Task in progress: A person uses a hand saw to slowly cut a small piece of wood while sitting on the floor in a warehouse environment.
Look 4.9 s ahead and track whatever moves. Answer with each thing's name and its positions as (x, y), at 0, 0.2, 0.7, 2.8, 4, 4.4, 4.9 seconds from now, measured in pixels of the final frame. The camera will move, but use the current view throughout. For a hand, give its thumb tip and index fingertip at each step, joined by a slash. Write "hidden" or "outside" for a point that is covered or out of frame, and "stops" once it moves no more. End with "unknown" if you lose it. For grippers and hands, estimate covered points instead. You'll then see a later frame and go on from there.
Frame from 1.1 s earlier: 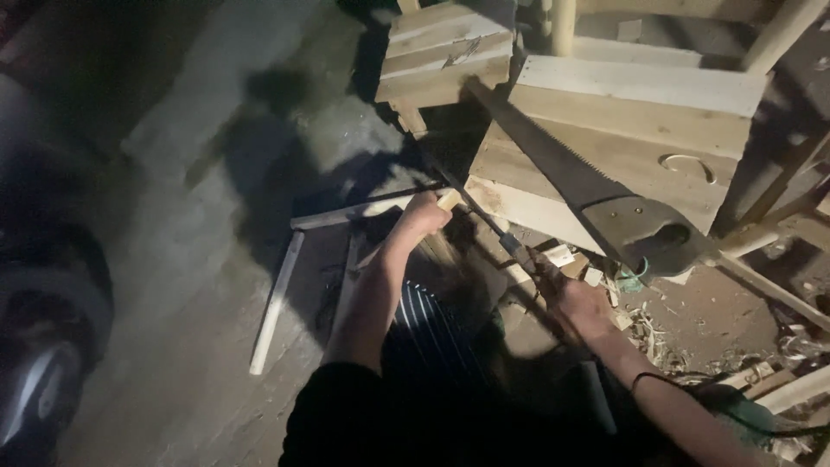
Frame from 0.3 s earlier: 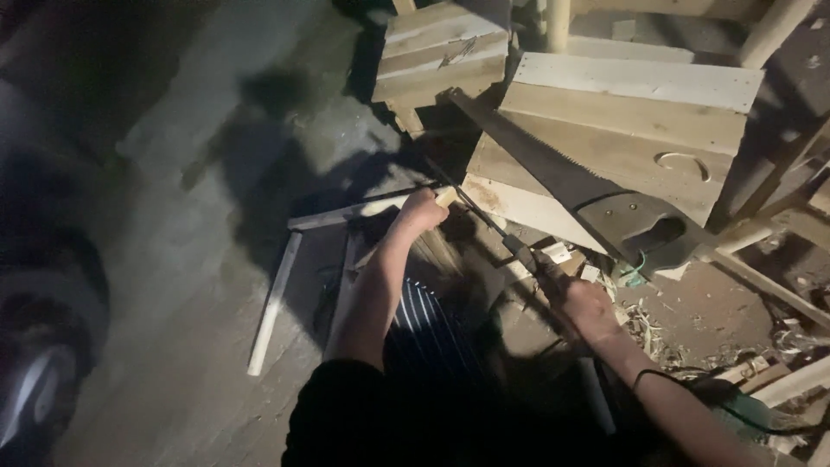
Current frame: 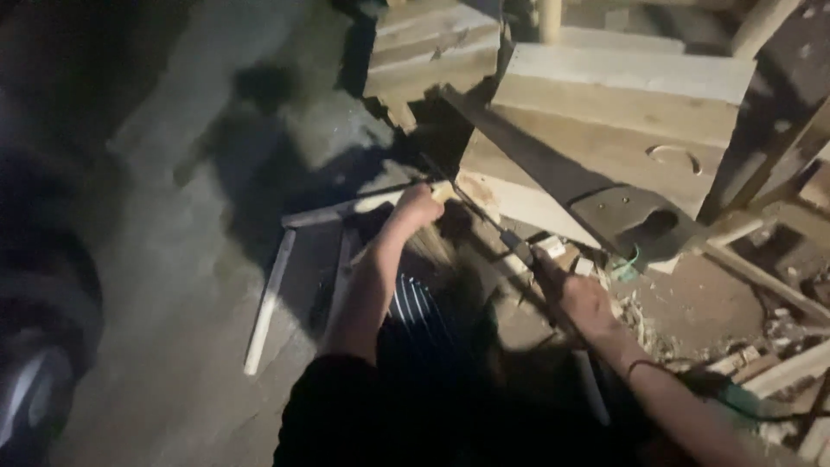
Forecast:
metal-framed hacksaw: (493, 223) (491, 215) (494, 215) (496, 217) (513, 203) (497, 213) (505, 220)
short flat wooden slat: (437, 196) (429, 186) (427, 180) (430, 183) (448, 195) (444, 198) (451, 200)
left hand: (437, 209)/(429, 202) (436, 201)/(425, 198) (433, 194)/(431, 190) (436, 199)/(431, 195) (453, 200)/(441, 193) (456, 199)/(452, 186) (456, 206)/(449, 198)
right hand: (551, 290)/(557, 302) (558, 298)/(566, 310) (536, 290)/(544, 250) (576, 309)/(579, 317) (560, 273)/(558, 246) (559, 295)/(551, 263) (582, 310)/(584, 314)

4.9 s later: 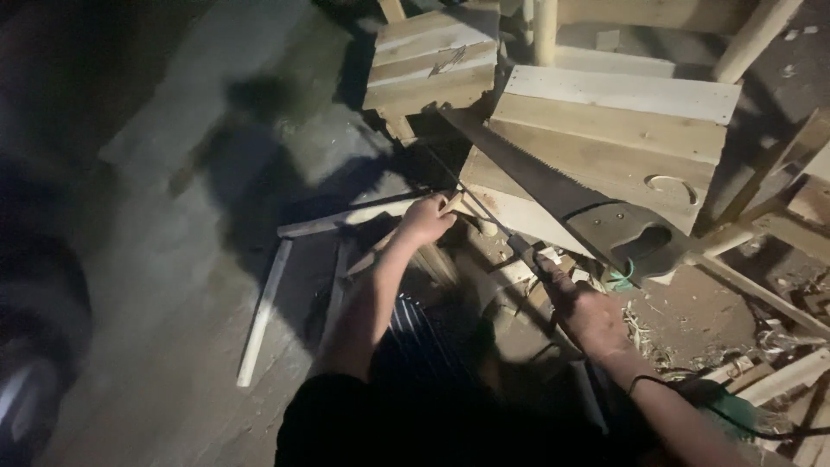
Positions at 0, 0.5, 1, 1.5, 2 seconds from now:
metal-framed hacksaw: (501, 227) (639, 193) outside hidden hidden
short flat wooden slat: (447, 208) (452, 205) (457, 202) (447, 219) (467, 240)
left hand: (452, 214)/(445, 206) (473, 217)/(441, 188) (472, 212)/(450, 183) (472, 208)/(487, 196) (501, 233)/(514, 229)
right hand: (577, 316)/(579, 320) (720, 276)/(716, 267) outside unknown

